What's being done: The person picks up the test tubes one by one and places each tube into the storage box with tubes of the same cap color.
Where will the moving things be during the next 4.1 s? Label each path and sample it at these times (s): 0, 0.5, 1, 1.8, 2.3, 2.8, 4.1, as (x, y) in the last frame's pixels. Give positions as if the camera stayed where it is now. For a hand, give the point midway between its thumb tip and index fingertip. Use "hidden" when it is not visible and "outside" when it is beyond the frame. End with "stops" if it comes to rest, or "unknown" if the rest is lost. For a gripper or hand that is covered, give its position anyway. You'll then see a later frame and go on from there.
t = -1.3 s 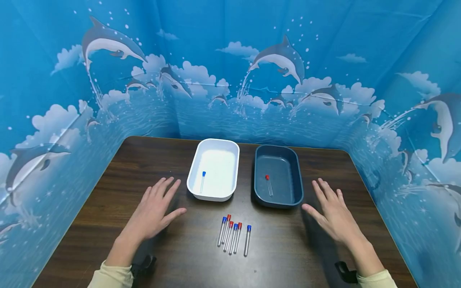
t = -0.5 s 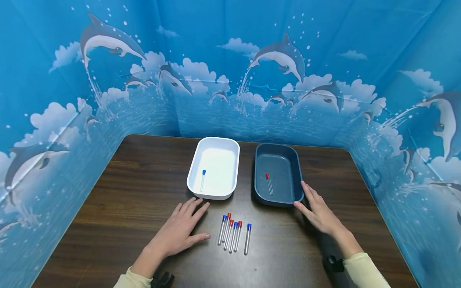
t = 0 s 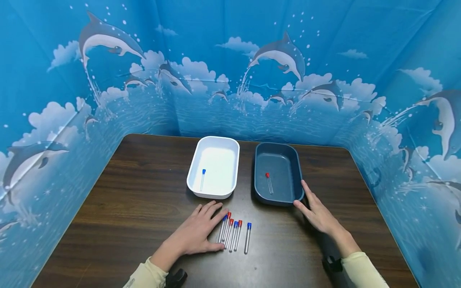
red-capped test tube: (226, 226) (226, 226) (226, 225) (225, 222) (231, 215) (241, 201) (272, 183)
left hand: (222, 228) (224, 226) (224, 226) (222, 223) (228, 216) (239, 202) (268, 185)

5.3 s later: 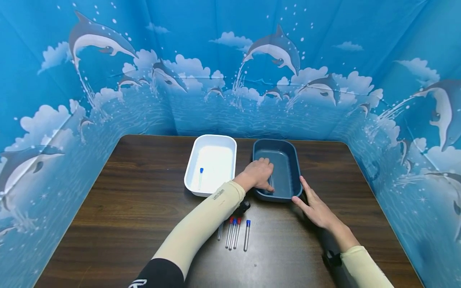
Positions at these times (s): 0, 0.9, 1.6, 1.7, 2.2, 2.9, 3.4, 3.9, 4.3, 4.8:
red-capped test tube: (272, 178) (271, 180) (271, 180) (270, 180) (267, 179) (262, 178) stops
left hand: (267, 180) (267, 182) (268, 182) (268, 182) (272, 177) (250, 197) (225, 226) (226, 229) stops

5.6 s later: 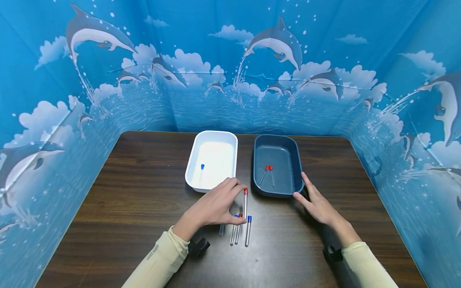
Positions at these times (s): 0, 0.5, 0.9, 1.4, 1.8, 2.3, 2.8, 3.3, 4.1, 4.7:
red-capped test tube: (245, 204) (258, 182) (267, 176) (273, 175) (276, 176) stops
left hand: (242, 205) (254, 183) (262, 176) (269, 176) (271, 178) (271, 178) (271, 180) (270, 183) (273, 177) (280, 175)

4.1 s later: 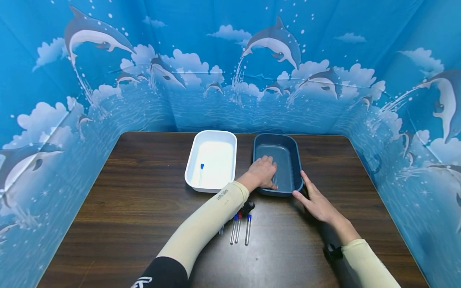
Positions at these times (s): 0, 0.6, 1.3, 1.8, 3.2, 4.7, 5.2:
red-capped test tube: (238, 228) (238, 228) (238, 228) (238, 228) (238, 228) (251, 198) (263, 179)
left hand: (272, 177) (279, 175) (266, 189) (244, 220) (234, 229) (248, 198) (259, 180)

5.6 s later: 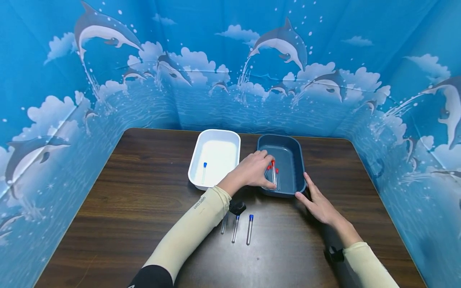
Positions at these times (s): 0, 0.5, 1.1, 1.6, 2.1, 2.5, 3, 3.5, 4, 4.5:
left hand: (270, 174) (273, 176) (272, 181) (272, 181) (272, 182) (272, 182) (272, 181) (276, 177) (273, 166) (238, 161)

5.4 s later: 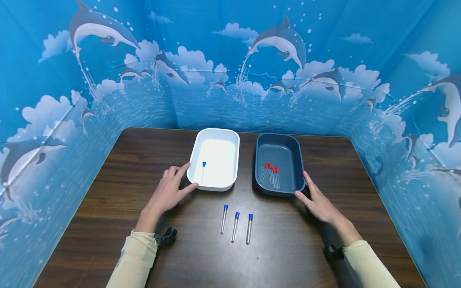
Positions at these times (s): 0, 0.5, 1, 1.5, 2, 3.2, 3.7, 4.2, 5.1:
blue-capped test tube: (249, 229) (249, 229) (249, 229) (249, 229) (249, 229) (249, 229) (249, 229) (250, 227) (236, 193)

